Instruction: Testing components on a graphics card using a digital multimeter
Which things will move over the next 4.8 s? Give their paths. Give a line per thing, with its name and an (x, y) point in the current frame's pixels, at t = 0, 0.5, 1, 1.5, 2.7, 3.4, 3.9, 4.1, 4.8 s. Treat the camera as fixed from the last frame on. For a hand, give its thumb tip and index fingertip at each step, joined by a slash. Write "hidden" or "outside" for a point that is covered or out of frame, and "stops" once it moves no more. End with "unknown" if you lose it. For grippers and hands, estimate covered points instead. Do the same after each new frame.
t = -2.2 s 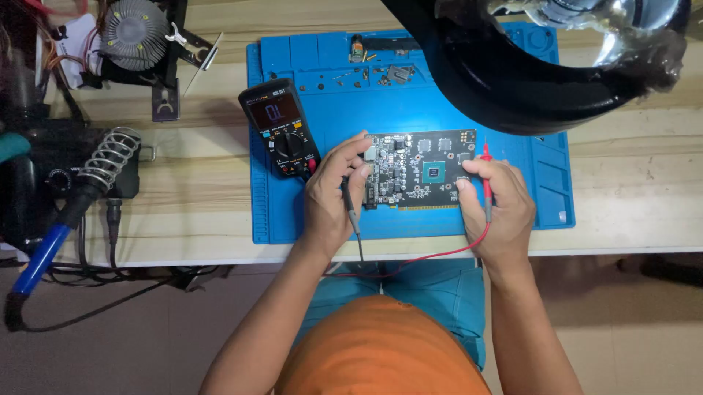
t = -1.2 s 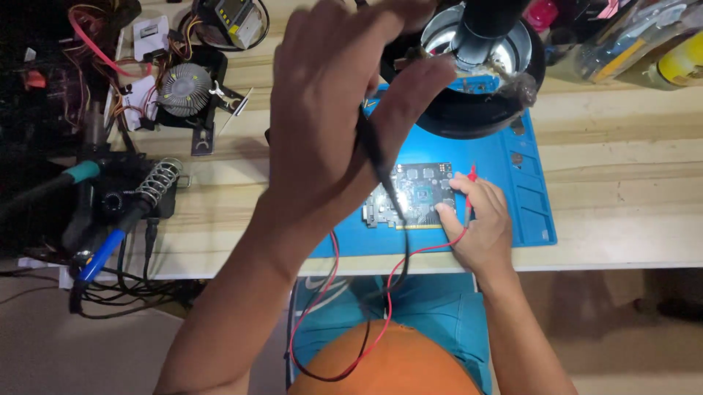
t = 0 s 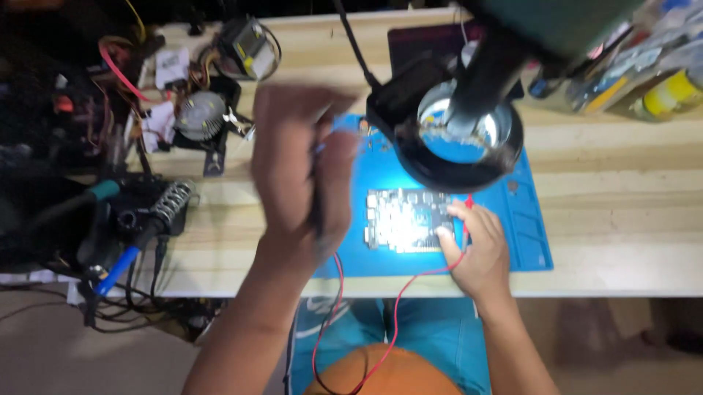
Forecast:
graphics card: (411, 221) (412, 219) (412, 219) (407, 212) (404, 197) stops
red multimeter probe: (467, 223) (465, 225) (463, 226) (455, 223) (457, 216) stops
black multimeter probe: (319, 197) (365, 272) (370, 263) (366, 251) (364, 247) (360, 248) (362, 241) (366, 236) (366, 236)
left hand: (359, 127)/(354, 106) (371, 251)/(380, 234) (370, 247)/(379, 227) (366, 237)/(374, 216) (364, 236)/(372, 207) (368, 236)/(369, 210) (354, 246)/(373, 224) (358, 238)/(373, 224) (368, 235)/(374, 220)
right hand: (442, 230)/(449, 209) (441, 234)/(449, 208) (441, 235)/(448, 209) (428, 246)/(441, 207) (430, 229)/(442, 204) stops

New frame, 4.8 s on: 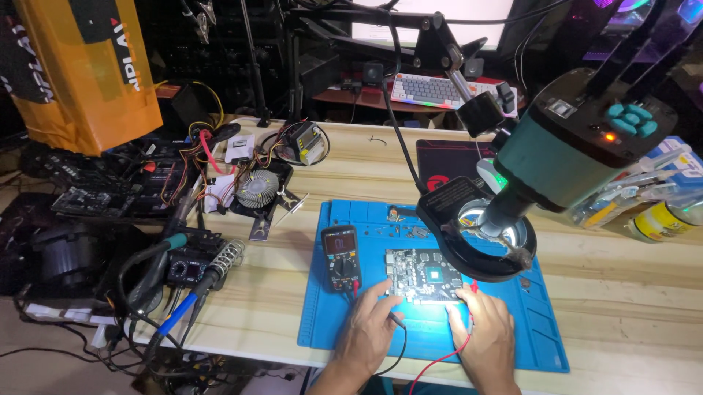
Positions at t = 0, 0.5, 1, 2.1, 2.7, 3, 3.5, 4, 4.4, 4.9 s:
red multimeter probe: (472, 306) (474, 305) (476, 310) (449, 300) stops
black multimeter probe: (391, 314) (390, 313) (385, 310) (404, 288) stops
left hand: (393, 313)/(399, 299) (390, 314)/(400, 299) (393, 314)/(399, 292) (411, 291)/(416, 287) stops
right hand: (450, 311)/(458, 293) (452, 312)/(459, 294) (467, 306)/(470, 283) (440, 298)/(441, 291) (440, 306)/(438, 295) stops

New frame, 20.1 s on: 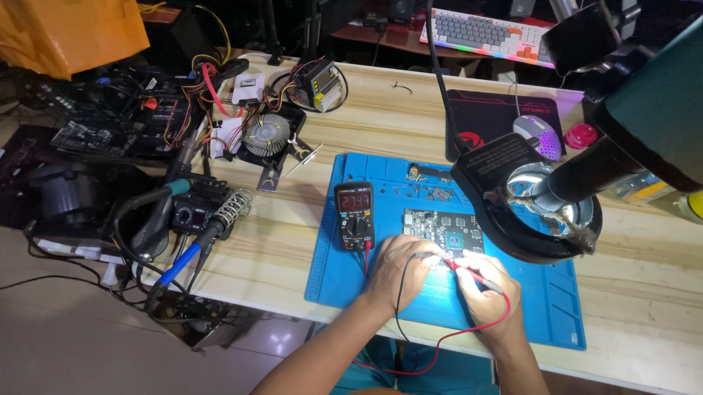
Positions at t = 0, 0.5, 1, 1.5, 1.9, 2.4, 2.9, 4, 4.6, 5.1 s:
red multimeter probe: (468, 272) (468, 273) (468, 273) (468, 273) (477, 271) (492, 263) (483, 270) (467, 272) stops
right hand: (461, 273)/(458, 265) (461, 272)/(457, 263) (462, 272)/(457, 264) (462, 272)/(457, 265) (472, 268)/(467, 257) (486, 264)/(482, 246) (475, 271)/(474, 256) (460, 271)/(457, 262) stops

